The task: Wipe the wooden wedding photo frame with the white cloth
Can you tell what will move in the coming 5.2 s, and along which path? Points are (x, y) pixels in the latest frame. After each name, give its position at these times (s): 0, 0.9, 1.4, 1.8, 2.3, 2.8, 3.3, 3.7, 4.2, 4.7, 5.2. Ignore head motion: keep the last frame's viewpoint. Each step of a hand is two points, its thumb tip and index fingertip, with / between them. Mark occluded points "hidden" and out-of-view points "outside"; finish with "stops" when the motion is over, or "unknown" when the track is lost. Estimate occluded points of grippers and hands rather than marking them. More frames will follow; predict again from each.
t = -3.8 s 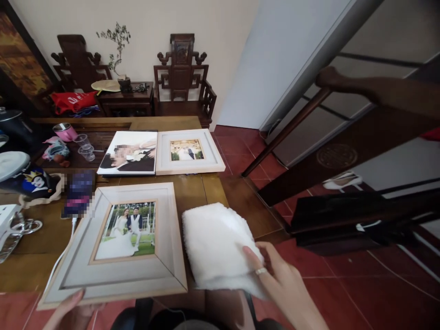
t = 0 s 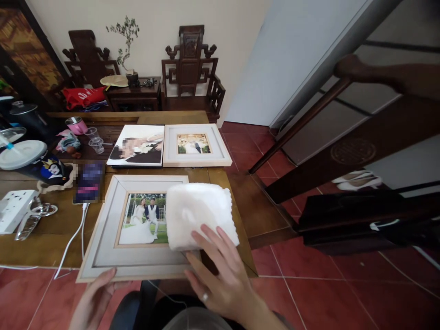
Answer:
white fluffy cloth: (201, 216) (267, 200) (233, 198) (230, 193) (228, 194) (181, 168) (215, 171) (233, 185) (236, 201) (230, 190) (233, 240)
wooden frame with garden wedding photo: (144, 219) (179, 220) (189, 218) (188, 209) stops
left hand: (121, 273)/(118, 253) (152, 268)/(154, 268) (163, 264)/(161, 251) (165, 265)/(167, 268) (160, 209)/(161, 197) (152, 212)/(167, 198) (148, 216)/(166, 198) (148, 211)/(164, 196) (151, 208)/(164, 194) (150, 209)/(164, 194) (156, 204)/(166, 192)
right hand: (196, 264)/(189, 259) (270, 195)/(284, 190) (254, 225)/(236, 220) (243, 224)/(227, 217) (242, 221)/(223, 212) (185, 189)/(163, 189) (220, 185)/(201, 186) (234, 205)/(217, 200) (238, 226)/(217, 219) (230, 208)/(211, 200) (233, 275)/(211, 269)

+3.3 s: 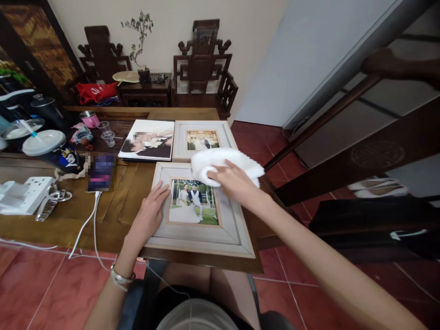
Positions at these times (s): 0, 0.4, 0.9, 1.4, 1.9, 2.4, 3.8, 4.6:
white fluffy cloth: (224, 167) (242, 182) (245, 197) (239, 186) (240, 235) (226, 231) (189, 162) (255, 213)
left hand: (156, 207)/(173, 191) (156, 203)/(171, 189) (159, 200)/(172, 187) (157, 201)/(172, 187) (164, 196)/(173, 185) (161, 197)/(172, 186) stops
right hand: (229, 181)/(209, 181) (242, 202)/(225, 196) (246, 221)/(223, 213) (237, 203)/(219, 195) (238, 268)/(216, 260) (214, 263)/(200, 258) (184, 180)/(177, 182) (253, 241)/(233, 236)

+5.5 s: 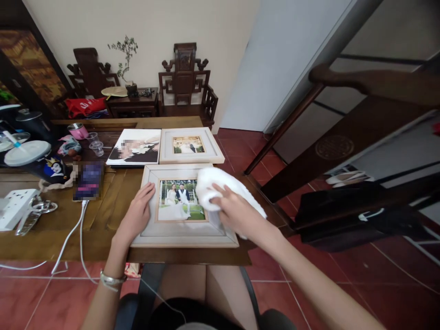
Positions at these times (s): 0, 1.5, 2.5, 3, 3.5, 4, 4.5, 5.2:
white fluffy cloth: (227, 192) (234, 220) (213, 175) (227, 220) (203, 172) (205, 223) (191, 171) (183, 191)
right hand: (226, 208)/(210, 205) (240, 249)/(216, 240) (219, 194)/(201, 188) (223, 243)/(206, 240) (201, 191)/(184, 183) (208, 254)/(185, 247) (189, 191)/(174, 185) (183, 211)/(165, 206)

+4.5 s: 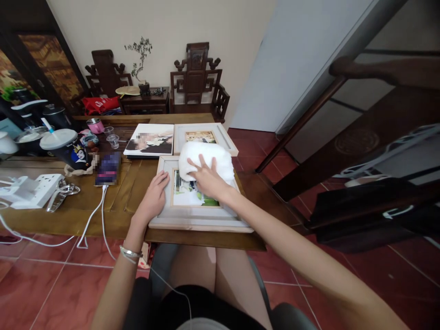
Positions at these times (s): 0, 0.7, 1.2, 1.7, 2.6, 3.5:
white fluffy cloth: (206, 161) (198, 179) (194, 186) (218, 207) (201, 212) (252, 185)
left hand: (162, 190)/(173, 176) (165, 186)/(173, 176) (165, 179)/(168, 168) (163, 187)/(173, 176) stops
right hand: (203, 180)/(188, 175) (198, 197)/(179, 194) (192, 208)/(174, 210) (218, 226)/(205, 236) (193, 244)/(182, 240) (247, 204)/(232, 204)

